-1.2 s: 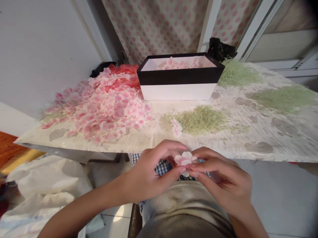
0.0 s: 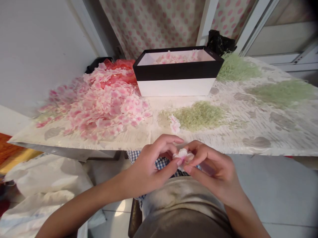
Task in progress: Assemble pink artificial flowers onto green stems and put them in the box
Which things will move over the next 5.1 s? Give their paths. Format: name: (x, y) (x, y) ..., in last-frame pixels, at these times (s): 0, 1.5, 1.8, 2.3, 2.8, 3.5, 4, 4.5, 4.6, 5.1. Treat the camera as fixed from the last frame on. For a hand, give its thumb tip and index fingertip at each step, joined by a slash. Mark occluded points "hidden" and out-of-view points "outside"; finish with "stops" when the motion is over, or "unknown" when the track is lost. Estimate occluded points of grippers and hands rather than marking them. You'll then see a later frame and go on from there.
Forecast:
pink fabric blossom: (183, 158) (208, 171) (201, 185) (198, 188) (221, 37) (183, 102) (180, 68) (177, 28) hidden hidden
green stem with pink blossom: (174, 123) (172, 170) (176, 191) (177, 201) (194, 37) (177, 102) (175, 66) (173, 24) hidden hidden
left hand: (182, 161)/(186, 144) (184, 153)/(188, 156) (193, 174)/(198, 177) (188, 179)/(190, 190) (154, 132)/(168, 127) (164, 102)/(168, 98) unknown
right hand: (186, 166)/(191, 171) (205, 170)/(204, 167) (205, 172)/(199, 183) (197, 175)/(197, 189) (211, 72)/(230, 28) (227, 117)/(223, 111) (235, 117)/(228, 115) (236, 116)/(228, 114) (235, 116)/(227, 114) (224, 119)/(218, 121)

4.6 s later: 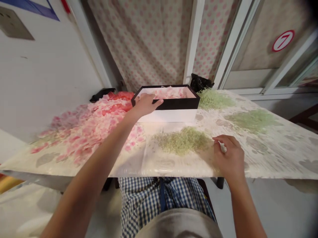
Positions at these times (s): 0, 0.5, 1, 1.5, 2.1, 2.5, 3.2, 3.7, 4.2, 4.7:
pink fabric blossom: hidden hidden hidden hidden hidden hidden (124, 137) (147, 163) (140, 156) (158, 161)
pink fabric blossom: hidden hidden hidden hidden hidden hidden hidden (153, 159) (167, 157) (212, 149)
left hand: (159, 99)/(155, 97) (144, 142)/(147, 133) (141, 140)/(143, 142) (131, 132)/(134, 131) (126, 141)/(125, 140) (134, 147)/(132, 149) (126, 136)/(126, 139) (151, 156)/(151, 159) (147, 153)/(149, 152) (158, 162)/(154, 178)
right hand: (217, 141)/(211, 139) (210, 143)/(206, 144) (209, 143)/(206, 144) (215, 141)/(212, 139) (215, 141)/(215, 139) (216, 141)/(215, 140) (216, 142)/(214, 139) (155, 162)/(156, 146) (169, 155)/(169, 150) (214, 147)/(211, 146)

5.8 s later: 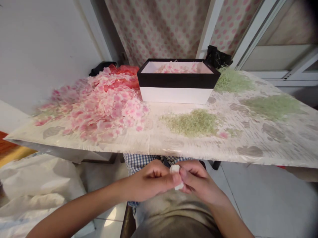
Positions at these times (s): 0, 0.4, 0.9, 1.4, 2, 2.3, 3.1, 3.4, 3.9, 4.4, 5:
pink fabric blossom: (176, 177) (177, 178) (178, 190) (179, 178) (179, 178) (177, 178) (179, 180) (181, 175) (176, 169) stops
left hand: (182, 177)/(154, 192) (179, 182)/(170, 197) (182, 206)/(176, 201) (179, 182)/(172, 189) (180, 187)/(177, 194) (172, 175)/(174, 172) (167, 175)/(172, 170) (182, 179)/(178, 153) (179, 171)/(176, 150) (177, 171)/(175, 150) (177, 171)/(172, 150)
right hand: (179, 170)/(185, 191) (179, 175)/(177, 171) (180, 186)/(180, 192) (182, 180)/(183, 181) (186, 174)/(185, 183) (215, 159)/(214, 164) (178, 170)/(177, 178) (183, 169)/(177, 173) (180, 167)/(182, 155) (180, 166)/(184, 152) (178, 168)/(184, 149)

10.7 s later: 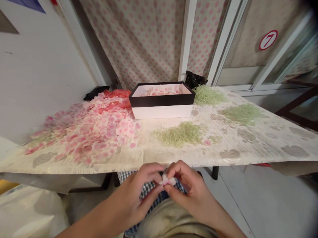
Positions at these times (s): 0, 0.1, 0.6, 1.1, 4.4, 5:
pink fabric blossom: (167, 180) (168, 181) (228, 140) (228, 140) hidden hidden
left hand: (159, 186)/(165, 169) (159, 188)/(170, 173) (151, 131)/(154, 133) (164, 126)/(161, 124) unknown
right hand: (168, 185)/(168, 183) (167, 184)/(163, 176) (222, 138)/(226, 139) (222, 138)/(226, 138) unknown

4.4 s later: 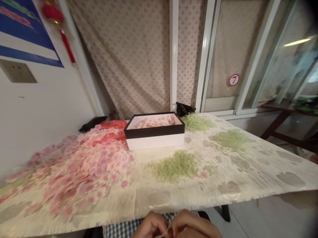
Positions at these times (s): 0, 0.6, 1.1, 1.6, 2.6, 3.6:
pink fabric blossom: hidden hidden (151, 194) (155, 175) (152, 171) (152, 171)
pink fabric blossom: (203, 174) (203, 174) (204, 172) (214, 173) (167, 209) (167, 221)
small green stem: hidden hidden (145, 190) (151, 172) (146, 170) (146, 170)

